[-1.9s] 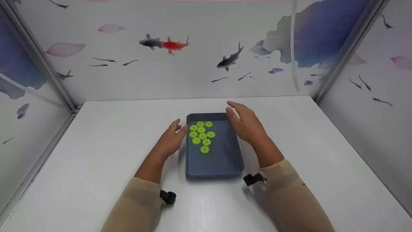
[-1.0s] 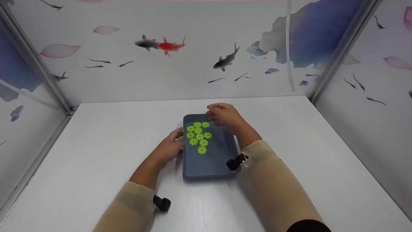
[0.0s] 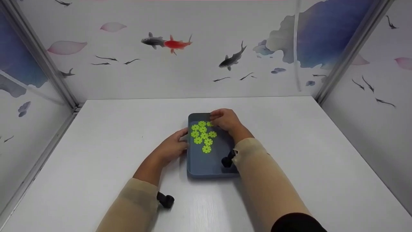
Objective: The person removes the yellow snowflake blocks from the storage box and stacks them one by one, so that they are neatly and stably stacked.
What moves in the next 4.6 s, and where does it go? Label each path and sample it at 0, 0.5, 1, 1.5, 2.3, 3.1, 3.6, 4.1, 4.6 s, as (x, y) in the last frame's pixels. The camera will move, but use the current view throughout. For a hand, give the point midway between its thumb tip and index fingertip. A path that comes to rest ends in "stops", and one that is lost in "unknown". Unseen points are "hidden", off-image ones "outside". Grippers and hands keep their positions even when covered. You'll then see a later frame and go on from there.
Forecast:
yellow snowflake block: (209, 124) (209, 125) (209, 125) (211, 124) (210, 115) (226, 109) (245, 112) (250, 118) (251, 123)
right hand: (214, 120) (214, 122) (214, 124) (215, 123) (215, 114) (230, 108) (250, 111) (255, 117) (257, 122)

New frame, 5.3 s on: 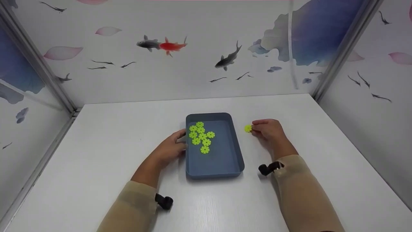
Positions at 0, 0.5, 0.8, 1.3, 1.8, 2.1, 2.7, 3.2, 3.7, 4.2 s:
right hand: (255, 126) (257, 125) (256, 120) (242, 117) (221, 116) (214, 118) (212, 126) (213, 133) stops

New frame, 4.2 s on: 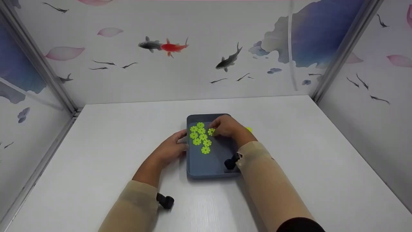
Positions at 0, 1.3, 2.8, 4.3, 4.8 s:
yellow snowflake block: (211, 131) (216, 117) (249, 126) stops
right hand: (214, 132) (221, 115) (255, 125) (256, 127) (255, 124)

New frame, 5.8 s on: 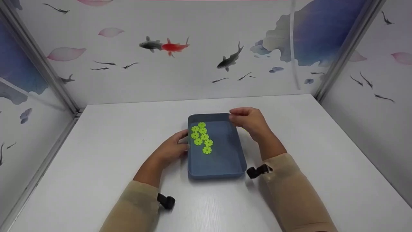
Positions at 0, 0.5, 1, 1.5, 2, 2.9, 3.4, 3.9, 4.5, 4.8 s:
right hand: (233, 115) (214, 118) (208, 124) (207, 123) (208, 124) (210, 124) (210, 125) (211, 126) (214, 120) (212, 118)

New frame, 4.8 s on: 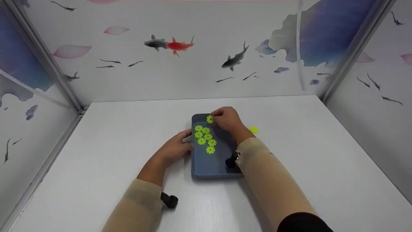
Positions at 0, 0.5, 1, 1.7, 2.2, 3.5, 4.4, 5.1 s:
yellow snowflake block: (210, 119) (212, 113) (231, 111) (256, 114) (256, 123) (254, 129) hidden hidden
right hand: (216, 118) (217, 111) (237, 110) (261, 113) (262, 122) (262, 126) (247, 119) (222, 112)

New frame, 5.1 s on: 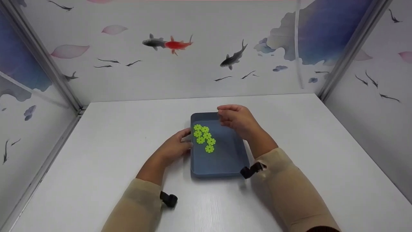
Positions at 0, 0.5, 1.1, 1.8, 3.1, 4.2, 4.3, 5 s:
yellow snowflake block: (205, 130) (205, 130) (205, 130) (204, 129) (206, 127) (205, 115) (206, 114) (232, 110)
right hand: (221, 111) (212, 112) (209, 122) (209, 127) (210, 125) (211, 113) (212, 112) (236, 108)

